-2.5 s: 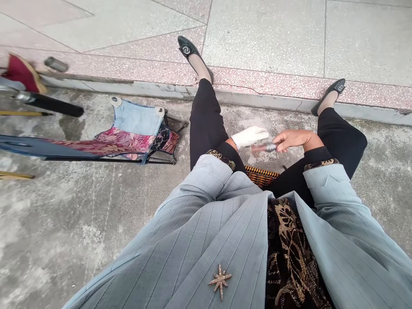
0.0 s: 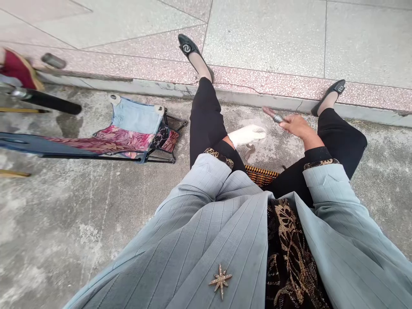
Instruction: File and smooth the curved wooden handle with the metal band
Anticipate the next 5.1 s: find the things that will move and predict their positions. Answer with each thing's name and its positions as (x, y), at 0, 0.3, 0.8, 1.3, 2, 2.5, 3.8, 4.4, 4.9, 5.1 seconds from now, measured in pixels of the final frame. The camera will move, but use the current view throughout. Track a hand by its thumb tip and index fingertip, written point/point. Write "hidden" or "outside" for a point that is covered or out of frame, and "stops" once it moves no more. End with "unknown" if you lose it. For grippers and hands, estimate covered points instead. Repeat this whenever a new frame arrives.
wooden handle with metal band: (280, 120) (273, 142) (275, 131) (275, 141) (283, 117) (274, 142) (275, 122) (272, 150) (273, 123) (272, 124)
right hand: (279, 126)/(280, 128) (275, 148)/(277, 149) (273, 137)/(275, 138) (276, 145)/(278, 147) (281, 121)/(281, 125) (274, 148)/(275, 148) (276, 127)/(275, 130) (280, 154)/(278, 154) (274, 129)/(274, 132) (274, 129)/(275, 132)

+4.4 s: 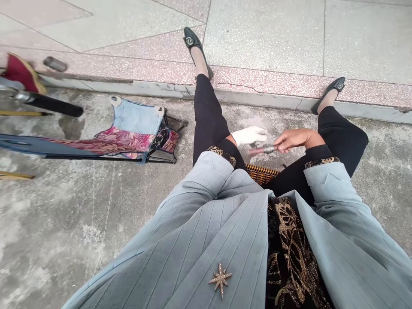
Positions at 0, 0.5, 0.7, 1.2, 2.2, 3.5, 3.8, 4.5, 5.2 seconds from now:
wooden handle with metal band: (272, 149) (272, 121) (271, 123) (273, 123) (275, 120) (277, 143) (282, 121) (274, 150) (279, 126)
left hand: (269, 140)/(264, 141) (266, 129)/(264, 135) (262, 132)/(261, 134) (261, 122)/(261, 123) unknown
right hand: (280, 152)/(278, 153) (274, 127)/(274, 131) (274, 128)/(274, 131) (276, 128)/(273, 131) (280, 125)/(276, 127) (278, 147)/(280, 146) (285, 128)/(283, 130) (278, 153)/(281, 155) (283, 131)/(282, 134)

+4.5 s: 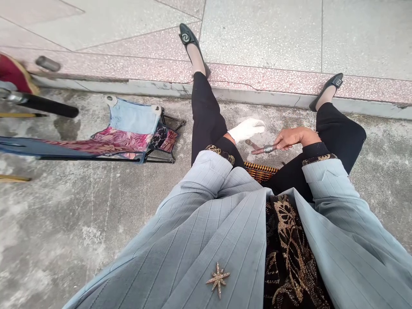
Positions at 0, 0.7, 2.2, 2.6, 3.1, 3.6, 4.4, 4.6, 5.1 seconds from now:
wooden handle with metal band: (272, 148) (278, 124) (309, 133) (310, 123) (295, 162) (324, 137) (342, 141) (337, 124) (307, 155)
left hand: (266, 131)/(262, 134) (266, 130)/(262, 134) (287, 139)/(282, 143) (281, 159)/(275, 158) (283, 140)/(277, 144) (285, 147)/(285, 150) (290, 157)/(288, 160) (294, 167)/(292, 169) (289, 152)/(283, 145)
right hand: (277, 151)/(280, 152) (281, 128)/(281, 131) (309, 154)/(298, 149) (312, 133)/(309, 128) (299, 169)/(295, 167) (327, 154)/(312, 140) (340, 162)/(323, 144) (338, 138)/(327, 132) (310, 161)/(308, 159)

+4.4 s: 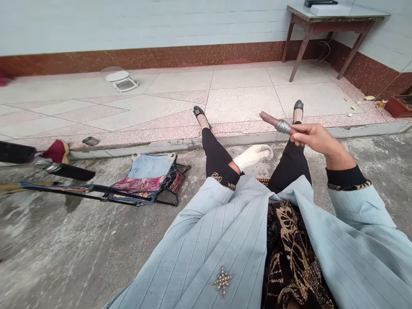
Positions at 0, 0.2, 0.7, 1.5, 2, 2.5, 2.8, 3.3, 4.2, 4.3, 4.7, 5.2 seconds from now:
wooden handle with metal band: (287, 130) (288, 127) (285, 155) (284, 133) (283, 152) (279, 141) (284, 127) (272, 162) (276, 163) (274, 165) (286, 131) (278, 144)
left hand: (270, 152)/(271, 157) (273, 156)/(274, 161) (270, 152)/(266, 151) (272, 157)/(272, 161) (268, 147)/(268, 149) (274, 149)/(270, 155) (274, 154)/(271, 160) (265, 147)/(265, 151) (269, 149)/(269, 151) (271, 150)/(271, 152) (273, 161)/(271, 165) (267, 147)/(266, 152)
right hand: (290, 139)/(282, 136) (291, 133)/(287, 134) (288, 157)/(288, 158) (286, 137)/(285, 136) (285, 154)/(284, 155) (282, 145)/(276, 144) (286, 134)/(284, 134) (279, 165)/(272, 166) (282, 164)/(280, 167) (281, 165)/(276, 166) (290, 137)/(287, 137) (282, 151)/(276, 151)

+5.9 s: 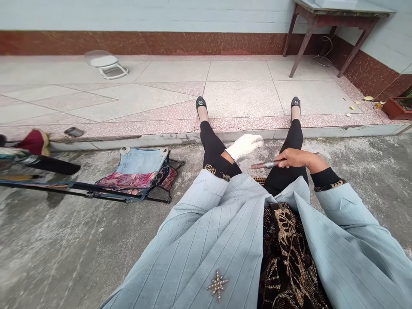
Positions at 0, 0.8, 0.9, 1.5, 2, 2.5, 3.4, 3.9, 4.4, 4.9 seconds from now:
wooden handle with metal band: (276, 163) (282, 140) (280, 150) (281, 134) (281, 160) (285, 132) (274, 168) (276, 140) (279, 164) (277, 134)
left hand: (261, 143)/(261, 146) (267, 152)/(264, 156) (267, 149)/(264, 153) (274, 154)/(272, 161) (268, 157)/(265, 157) (271, 161)/(269, 166) (265, 151)/(264, 154) (269, 161)/(267, 165) (266, 156)/(264, 158) (269, 157)/(267, 162)
right hand: (280, 166)/(275, 168) (284, 145)/(281, 144) (283, 153)/(280, 153) (283, 141)/(277, 139) (284, 163)/(282, 165) (286, 138)/(280, 136) (280, 170)/(275, 171) (278, 145)/(274, 144) (283, 166)/(283, 168) (281, 140)/(275, 138)

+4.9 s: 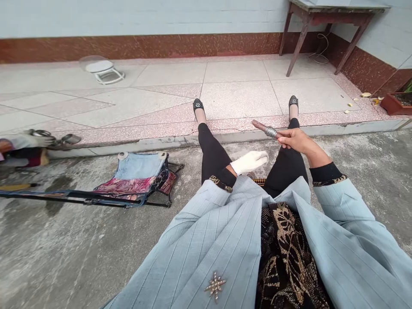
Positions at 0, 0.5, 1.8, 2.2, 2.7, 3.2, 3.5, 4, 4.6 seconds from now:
wooden handle with metal band: (275, 134) (278, 161) (278, 165) (280, 131) (279, 161) (283, 128) (282, 156) (284, 128) (281, 159)
left hand: (267, 158)/(266, 163) (264, 151)/(263, 154) (259, 141)/(259, 145) (270, 154)/(268, 158) (266, 148)/(266, 153) (273, 158)/(271, 164) (266, 153)/(263, 156) (271, 159)/(268, 164) (266, 145)/(265, 148)
right hand: (278, 140)/(273, 138) (283, 164)/(281, 165) (286, 167)/(280, 167) (282, 138)/(279, 137) (285, 164)/(278, 164) (286, 135)/(282, 134) (285, 159)/(285, 162) (286, 133)/(284, 135) (287, 162)/(288, 165)

